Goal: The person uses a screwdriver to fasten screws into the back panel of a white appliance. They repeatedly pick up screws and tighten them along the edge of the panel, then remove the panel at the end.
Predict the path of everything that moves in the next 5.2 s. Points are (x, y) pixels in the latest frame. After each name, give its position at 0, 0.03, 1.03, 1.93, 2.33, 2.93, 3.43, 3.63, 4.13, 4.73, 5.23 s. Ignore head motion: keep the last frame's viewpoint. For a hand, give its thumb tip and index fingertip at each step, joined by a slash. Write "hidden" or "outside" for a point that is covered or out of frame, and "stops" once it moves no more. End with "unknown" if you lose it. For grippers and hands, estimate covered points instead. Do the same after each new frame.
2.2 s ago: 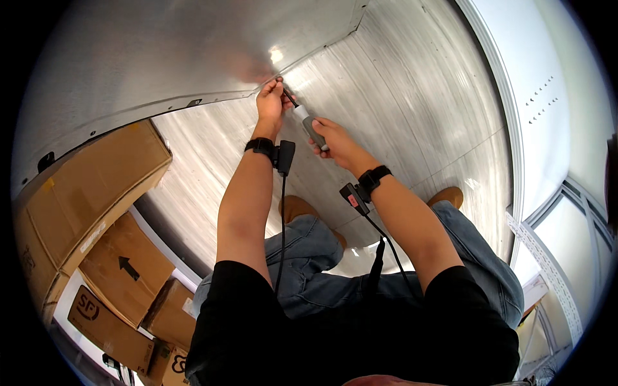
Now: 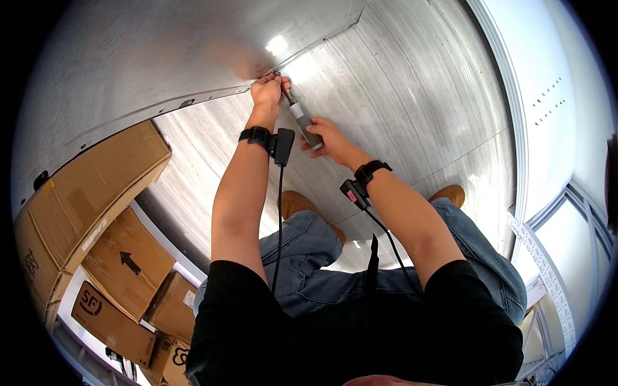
grey-handled screwdriver: (301, 119) (302, 118) (299, 117) (298, 120) (295, 120) (298, 120) (299, 121) (298, 121) (303, 120) (410, 89) (481, 142)
small metal screw: (276, 73) (277, 73) (276, 74) (274, 74) (273, 74) (275, 74) hidden hidden hidden (397, 30) (484, 65)
left hand: (279, 76)/(280, 74) (279, 75)/(281, 74) (281, 76)/(282, 78) (281, 76)/(279, 77) (280, 76)/(279, 78) (282, 77)/(279, 78) (276, 75)/(279, 76) (274, 75)/(278, 77) (276, 79)/(280, 80) (373, 31)/(378, 32) (512, 90)/(509, 88)
right hand: (307, 130)/(304, 125) (307, 130)/(305, 125) (300, 139)/(305, 129) (301, 135)/(303, 130) (298, 143)/(303, 132) (300, 140)/(302, 133) (306, 135)/(305, 130) (305, 136)/(305, 129) (312, 135)/(316, 128) (422, 101)/(411, 95) (481, 152)/(476, 147)

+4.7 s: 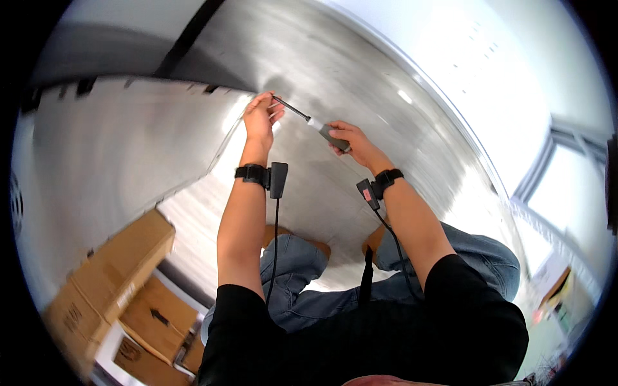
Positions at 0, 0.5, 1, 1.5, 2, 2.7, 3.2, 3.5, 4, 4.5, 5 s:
grey-handled screwdriver: (321, 127) (412, 141) (411, 144) (402, 139) (334, 133) (278, 151) stops
small metal screw: (272, 96) (363, 78) (447, 75) (444, 82) stops
left hand: (269, 95)/(275, 93) (420, 75)/(419, 74) (435, 83)/(434, 79) (410, 80)/(411, 77) (297, 96)/(303, 96) (250, 127)/(255, 124) (251, 125)/(255, 123) (255, 124)/(256, 124) (255, 123)/(254, 124) (257, 124)/(257, 127) (257, 124)/(258, 127)
right hand: (332, 134)/(326, 130) (413, 150)/(409, 147) (412, 153)/(407, 151) (404, 148)/(399, 148) (339, 139)/(336, 141) (284, 156)/(288, 155) (286, 151)/(285, 156) (284, 154)/(289, 154) (286, 155)/(287, 159) (281, 162)/(289, 153) (282, 167)/(290, 152)

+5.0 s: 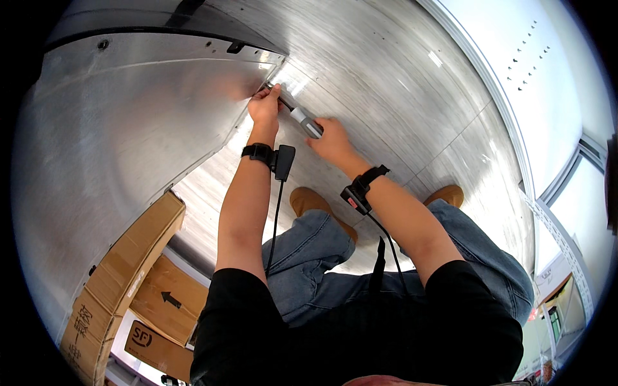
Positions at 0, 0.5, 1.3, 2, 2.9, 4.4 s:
vented metal back panel: (127, 135) (127, 135) (127, 135) (127, 135) (127, 135) (100, 131)
left hand: (275, 86)/(276, 90) (276, 87)/(276, 89) (274, 88)/(272, 89) (271, 87)/(273, 86) (268, 89)/(273, 90) (158, 128)/(165, 115)
right hand: (307, 137)/(316, 120) (309, 134)/(312, 120) (308, 131)/(307, 124) (316, 127)/(312, 124) (308, 151)/(309, 131) unknown

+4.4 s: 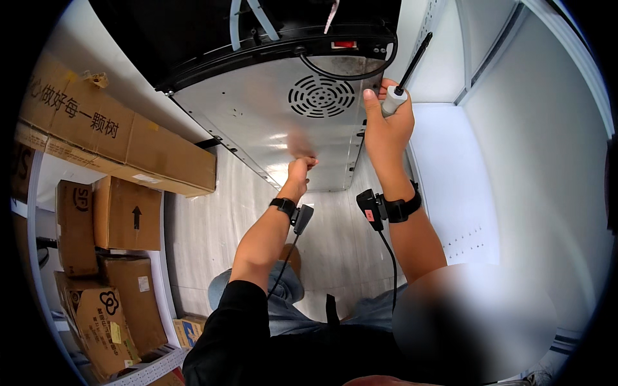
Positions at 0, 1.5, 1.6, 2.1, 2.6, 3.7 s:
grey-handled screwdriver: (396, 96) (399, 111) (417, 120) (526, 194) (561, 233) (543, 264)
vented metal back panel: (288, 121) (299, 139) (310, 141) (421, 159) (498, 179) (521, 190)
left hand: (311, 159)/(314, 158) (320, 173)/(323, 174) (324, 174)/(327, 175) (399, 209)/(399, 211) (429, 225)/(430, 228) (455, 156)/(458, 159)
right hand: (368, 93)/(381, 86) (369, 101)/(382, 105) (388, 107)/(398, 108) (522, 172)/(523, 175) (568, 216)/(565, 214) (555, 257)/(554, 251)

